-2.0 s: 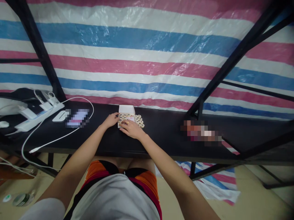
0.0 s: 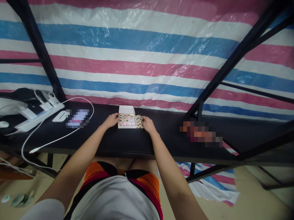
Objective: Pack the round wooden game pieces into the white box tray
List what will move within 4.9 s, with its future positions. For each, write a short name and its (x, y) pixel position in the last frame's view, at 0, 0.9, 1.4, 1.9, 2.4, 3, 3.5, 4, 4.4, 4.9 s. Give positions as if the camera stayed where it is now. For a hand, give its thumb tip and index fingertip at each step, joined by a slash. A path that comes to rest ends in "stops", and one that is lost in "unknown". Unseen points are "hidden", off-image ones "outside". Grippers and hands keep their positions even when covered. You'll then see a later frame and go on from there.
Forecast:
round wooden game piece: hidden hidden hidden hidden (124, 119) (126, 119) (146, 122) (145, 121) (145, 121) hidden
left hand: (119, 118)/(121, 115) (119, 118)/(121, 115) (115, 114)/(117, 111) (113, 112)/(115, 111) (121, 117)/(121, 116) (121, 118)/(121, 116) (121, 118)/(121, 116) (123, 121)/(122, 119) (123, 124)/(124, 121) (129, 124)/(129, 120)
right hand: (145, 121)/(140, 117) (139, 119)/(137, 119) (104, 142)/(101, 139) (87, 175)/(87, 166) (123, 123)/(124, 121) (128, 120)/(126, 118) (147, 122)/(147, 122) (145, 121)/(143, 121) (145, 121)/(143, 121) (136, 122)/(134, 120)

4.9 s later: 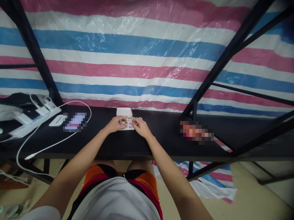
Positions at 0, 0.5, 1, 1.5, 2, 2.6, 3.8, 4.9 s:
round wooden game piece: (133, 121) (142, 119) (144, 124) (143, 123) hidden hidden hidden hidden
round wooden game piece: hidden hidden hidden hidden (132, 123) (147, 124) (146, 125) hidden
left hand: (127, 126)/(127, 122) (125, 122)/(125, 120) (119, 121)/(120, 120) (120, 122)/(121, 121) (132, 127)/(131, 125) (121, 120)/(123, 120) (121, 121)/(122, 121) (126, 123)/(126, 124)
right hand: (133, 123)/(132, 122) (142, 119)/(142, 117) (145, 124)/(144, 124) (144, 121)/(142, 122) (133, 124)/(132, 122) (148, 124)/(149, 125) (147, 123)/(146, 125) (139, 122)/(138, 124)

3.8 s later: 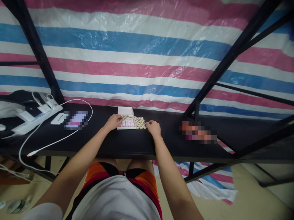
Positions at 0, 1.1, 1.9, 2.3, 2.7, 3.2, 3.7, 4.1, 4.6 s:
round wooden game piece: hidden hidden (136, 121) (147, 121) (146, 121) hidden hidden hidden hidden
left hand: (122, 120)/(123, 120) (128, 122)/(127, 123) (134, 131)/(136, 125) (120, 117)/(120, 115) (120, 119)/(121, 117) (120, 119)/(121, 118) (121, 119)/(122, 118) (122, 120)/(122, 119) (130, 124)/(129, 123)
right hand: (148, 123)/(147, 124) (140, 121)/(139, 123) (136, 121)/(134, 118) (148, 120)/(148, 119) (147, 119)/(147, 120) (145, 118)/(144, 120) (145, 118)/(144, 120) (145, 117)/(144, 118) (132, 124)/(129, 119)

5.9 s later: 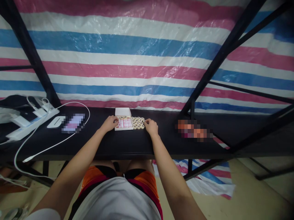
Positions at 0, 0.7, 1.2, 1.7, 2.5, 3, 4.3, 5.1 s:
round wooden game piece: hidden hidden hidden hidden hidden (129, 123) (146, 122) (145, 121)
left hand: (118, 122)/(119, 122) (118, 122)/(119, 122) (123, 119)/(123, 119) (126, 124)/(127, 119) (125, 124)/(125, 122) (128, 126)/(127, 125) (118, 121)/(119, 121) (125, 121)/(126, 117)
right hand: (145, 122)/(145, 122) (146, 124)/(144, 122) (147, 125)/(144, 121) (146, 124)/(144, 121) (135, 123)/(133, 120) (129, 126)/(126, 123) (149, 121)/(146, 123) (146, 119)/(145, 121)

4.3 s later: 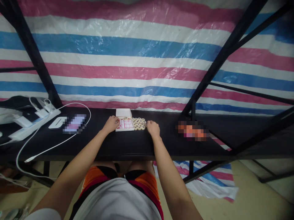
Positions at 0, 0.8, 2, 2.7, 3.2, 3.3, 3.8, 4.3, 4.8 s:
round wooden game piece: hidden hidden hidden hidden hidden hidden (128, 124) (128, 124) (142, 121)
left hand: (119, 122)/(120, 122) (126, 122)/(127, 118) (128, 126)/(129, 124) (128, 130)/(132, 125) (128, 130)/(132, 126) (128, 131)/(133, 126) (127, 126)/(128, 124) (129, 125)/(126, 124) (121, 120)/(121, 121)
right hand: (150, 122)/(147, 124) (147, 119)/(145, 122) (134, 124)/(133, 125) (133, 126)/(129, 121) (131, 126)/(128, 123) (131, 126)/(128, 124) (129, 127)/(128, 125) (129, 127)/(127, 123) (142, 121)/(142, 119)

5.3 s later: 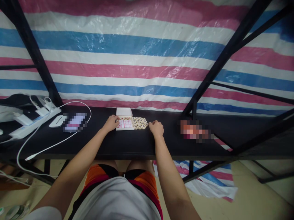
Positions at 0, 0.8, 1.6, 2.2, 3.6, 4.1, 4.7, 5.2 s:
left hand: (118, 122)/(120, 120) (117, 121)/(120, 120) (118, 121)/(120, 121) (118, 121)/(121, 120) (118, 120)/(119, 113) (117, 120)/(115, 116) (119, 117)/(122, 117) (122, 116)/(124, 115)
right hand: (151, 123)/(152, 123) (151, 124)/(151, 124) (150, 123)/(150, 124) (148, 122)/(147, 122) (148, 121)/(146, 121) (148, 121)/(146, 121) (142, 121)/(140, 119) (129, 126)/(127, 118)

